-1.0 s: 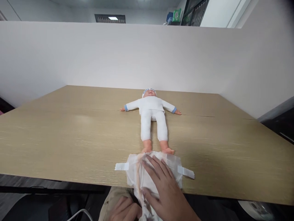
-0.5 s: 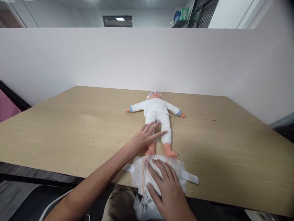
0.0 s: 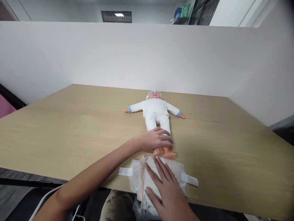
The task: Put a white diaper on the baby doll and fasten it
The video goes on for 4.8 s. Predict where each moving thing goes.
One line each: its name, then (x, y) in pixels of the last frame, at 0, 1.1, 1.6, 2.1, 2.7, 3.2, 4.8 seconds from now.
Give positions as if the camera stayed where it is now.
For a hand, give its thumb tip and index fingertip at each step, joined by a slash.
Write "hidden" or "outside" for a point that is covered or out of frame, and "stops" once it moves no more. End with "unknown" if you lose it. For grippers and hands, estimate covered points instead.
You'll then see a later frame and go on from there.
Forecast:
baby doll in white outfit: (157, 115) (148, 99) (153, 102) (155, 112) (153, 113) stops
white diaper: (156, 183) hidden (151, 133) (152, 134) (152, 134) (151, 134) (154, 121)
left hand: (164, 149)/(170, 149) (164, 103)/(166, 95) (167, 111)/(169, 103) (145, 136)/(152, 130) (130, 141)/(145, 138) (148, 151)/(145, 136) (147, 109)/(148, 111)

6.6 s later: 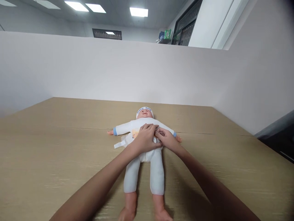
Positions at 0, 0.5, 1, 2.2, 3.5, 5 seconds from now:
left hand: (161, 144)/(160, 130) (146, 134)/(148, 124) (125, 142)/(121, 142) (136, 132)/(134, 131) (142, 161)/(137, 163) (141, 156)/(138, 158)
right hand: (153, 132)/(156, 136) (158, 149)/(153, 135) (139, 134)/(141, 135) (139, 132)/(143, 136) (150, 169)/(149, 165) (152, 159)/(154, 158)

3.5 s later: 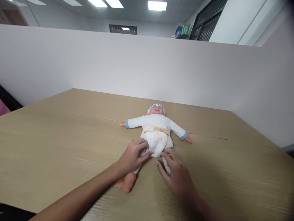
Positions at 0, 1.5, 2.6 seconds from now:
left hand: (152, 153)/(147, 154) (152, 148)/(149, 150) (147, 139)/(154, 130)
right hand: (159, 161)/(158, 158) (162, 152)/(164, 153) (170, 145)/(166, 133)

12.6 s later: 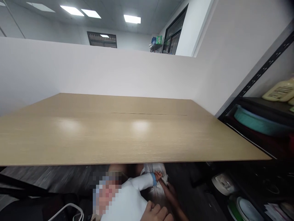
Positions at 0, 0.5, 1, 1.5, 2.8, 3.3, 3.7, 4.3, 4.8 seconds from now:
baby doll in white outfit: hidden (135, 213) (136, 213) (133, 217) (159, 191) (153, 176) (149, 171) (145, 156) (143, 137)

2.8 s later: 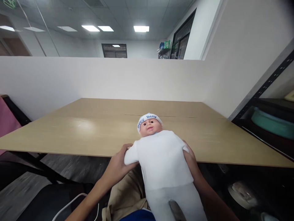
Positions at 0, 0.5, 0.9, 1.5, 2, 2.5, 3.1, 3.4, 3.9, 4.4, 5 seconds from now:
baby doll in white outfit: (168, 181) (162, 169) (158, 166) (155, 153) (152, 137) (149, 123) (149, 114) stops
left hand: (137, 162)/(134, 148) (140, 150)/(140, 142) (136, 151)/(137, 141) (128, 146)/(126, 142) (130, 134)/(127, 130) (130, 122)/(129, 118) (130, 113)/(128, 113) (129, 114)/(128, 113) (128, 115)/(127, 114) (126, 112)/(125, 114) (125, 112)/(125, 113)
right hand: (177, 145)/(175, 142) (181, 155)/(181, 153) (180, 155)/(183, 153) (176, 148)/(178, 145) (170, 134)/(172, 131) (164, 122)/(165, 119) (162, 114)/(164, 113) (162, 115)/(164, 111) (170, 116)/(172, 115) stops

